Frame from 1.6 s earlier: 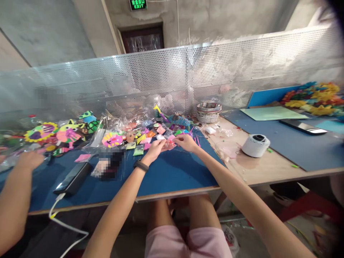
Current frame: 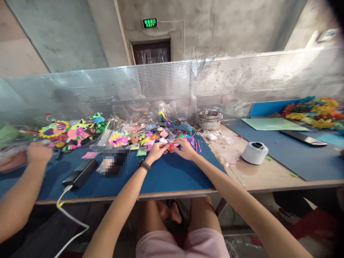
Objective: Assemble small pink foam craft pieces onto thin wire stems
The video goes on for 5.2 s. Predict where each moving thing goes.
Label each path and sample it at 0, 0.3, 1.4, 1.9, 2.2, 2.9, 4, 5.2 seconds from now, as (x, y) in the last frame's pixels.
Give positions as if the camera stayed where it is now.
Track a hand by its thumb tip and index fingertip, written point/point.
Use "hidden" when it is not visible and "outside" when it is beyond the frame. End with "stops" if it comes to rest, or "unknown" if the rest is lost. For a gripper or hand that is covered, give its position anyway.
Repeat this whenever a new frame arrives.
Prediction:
thin wire strand with small pink pieces: (172, 146) (171, 146) (174, 145) (173, 146) (173, 146) (179, 142) (179, 145) (177, 146)
left hand: (170, 147)/(170, 147) (170, 146)/(170, 145) (173, 148)/(174, 145) (171, 148)/(172, 149) (172, 149)/(173, 150) (165, 137)/(161, 135) (166, 134)/(163, 128) (165, 134)/(162, 128)

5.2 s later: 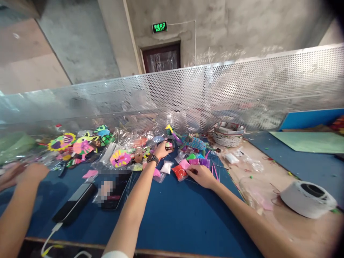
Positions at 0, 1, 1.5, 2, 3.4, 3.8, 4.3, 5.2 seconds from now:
thin wire strand with small pink pieces: (188, 171) (189, 173) (189, 174) (190, 177) (189, 169) (191, 169) (190, 170) (198, 177)
round brown craft cake with pale top: (169, 145) (154, 149) (160, 151) (163, 159) (181, 163) (185, 166) (184, 167) (167, 164)
left hand: (173, 151)/(169, 143) (159, 153)/(155, 149) (165, 154)/(161, 148) (167, 160)/(167, 154) (178, 164)/(180, 155) (181, 167)/(182, 161) (180, 168)/(182, 162) (165, 160)/(173, 159)
right hand: (189, 170)/(188, 173) (190, 173)/(189, 175) (190, 174)/(189, 176) (190, 168)/(186, 165) (186, 166)/(184, 169) (187, 165)/(188, 171) (186, 168)/(189, 173) (199, 168)/(198, 170)

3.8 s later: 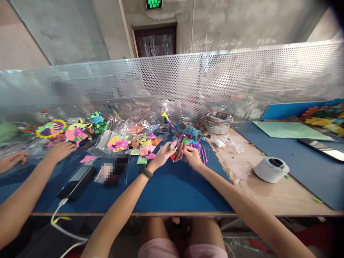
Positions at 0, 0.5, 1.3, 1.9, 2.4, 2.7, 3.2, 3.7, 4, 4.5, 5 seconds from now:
thin wire strand with small pink pieces: (184, 151) (184, 151) (190, 157) (181, 152) (182, 151) (185, 152) (188, 149) (189, 147) (184, 148) (185, 148) (180, 149)
round brown craft cake with pale top: (179, 148) (178, 149) (163, 147) (173, 149) (175, 147) (169, 145) (162, 139) (156, 139) (157, 139) (160, 140) (164, 141)
left hand: (176, 149)/(176, 145) (175, 150)/(176, 145) (161, 145)/(168, 144) (168, 144)/(174, 144) (168, 143)/(171, 142) (163, 141)/(169, 140) (166, 142)/(156, 136) (161, 144)/(158, 133) (159, 145)/(159, 134) unknown
right hand: (181, 148)/(181, 153) (180, 150)/(182, 154) (191, 150)/(190, 152) (179, 152)/(179, 149) (181, 149)/(180, 150) (185, 147)/(185, 150) (189, 145)/(187, 151) (190, 144)/(189, 153) (185, 146)/(184, 151) (186, 146)/(183, 145) (182, 148)/(184, 156)

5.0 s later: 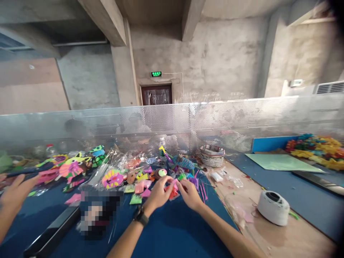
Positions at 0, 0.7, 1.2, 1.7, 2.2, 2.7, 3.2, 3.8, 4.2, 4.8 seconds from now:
left hand: (172, 183)/(174, 180) (175, 184)/(175, 182) (170, 185)/(172, 185) (175, 187)/(174, 180) (175, 183)/(175, 179) (176, 184)/(176, 181) (175, 185)/(176, 183) (172, 184)/(172, 179) (167, 177)/(173, 185) (172, 181)/(172, 190)
right hand: (178, 182)/(181, 191) (176, 187)/(173, 187) (184, 178)/(179, 177) (180, 182)/(176, 181) (180, 182)/(178, 173) (178, 185)/(176, 181) (179, 183)/(178, 185) (180, 181)/(180, 183) (181, 181)/(179, 181) (177, 186)/(175, 185)

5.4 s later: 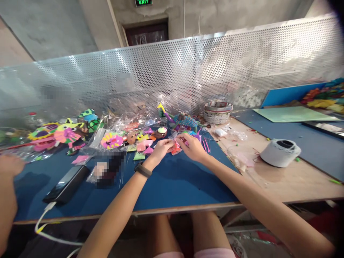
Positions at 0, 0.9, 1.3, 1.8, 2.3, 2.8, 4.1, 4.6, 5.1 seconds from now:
thin wire strand with small pink pieces: (176, 142) (185, 150) (183, 150) (176, 143) (178, 143) (179, 144) (183, 146) (183, 146) (181, 145)
left hand: (177, 142)/(177, 145) (178, 152)/(180, 151) (180, 151)/(182, 151) (174, 141)/(175, 140) (178, 143)/(179, 143) (176, 145)/(180, 145) (178, 145)/(180, 141) (178, 147)/(177, 147) (178, 143)/(177, 149)
right hand: (178, 141)/(176, 140) (180, 141)/(181, 148) (180, 143)/(180, 149) (178, 143)/(179, 144) (179, 145)/(179, 146) (179, 142)/(180, 149) (181, 137)/(182, 145) (180, 139)/(181, 147) (180, 140)/(180, 149)

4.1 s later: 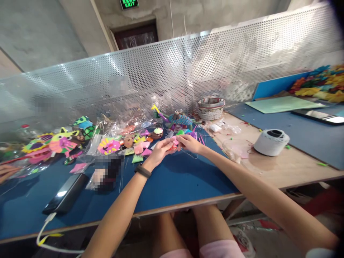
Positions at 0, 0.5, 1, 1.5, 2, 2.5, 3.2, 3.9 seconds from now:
thin wire strand with small pink pieces: (179, 145) (178, 145) (176, 143) (176, 143) (178, 144) (174, 140) (177, 144) (174, 144)
left hand: (174, 144)/(175, 140) (174, 146)/(172, 146) (173, 142)/(173, 148) (175, 144)/(176, 150) (176, 143)/(179, 146) (170, 139)/(169, 141) (177, 143)/(176, 141) (176, 141)/(174, 140)

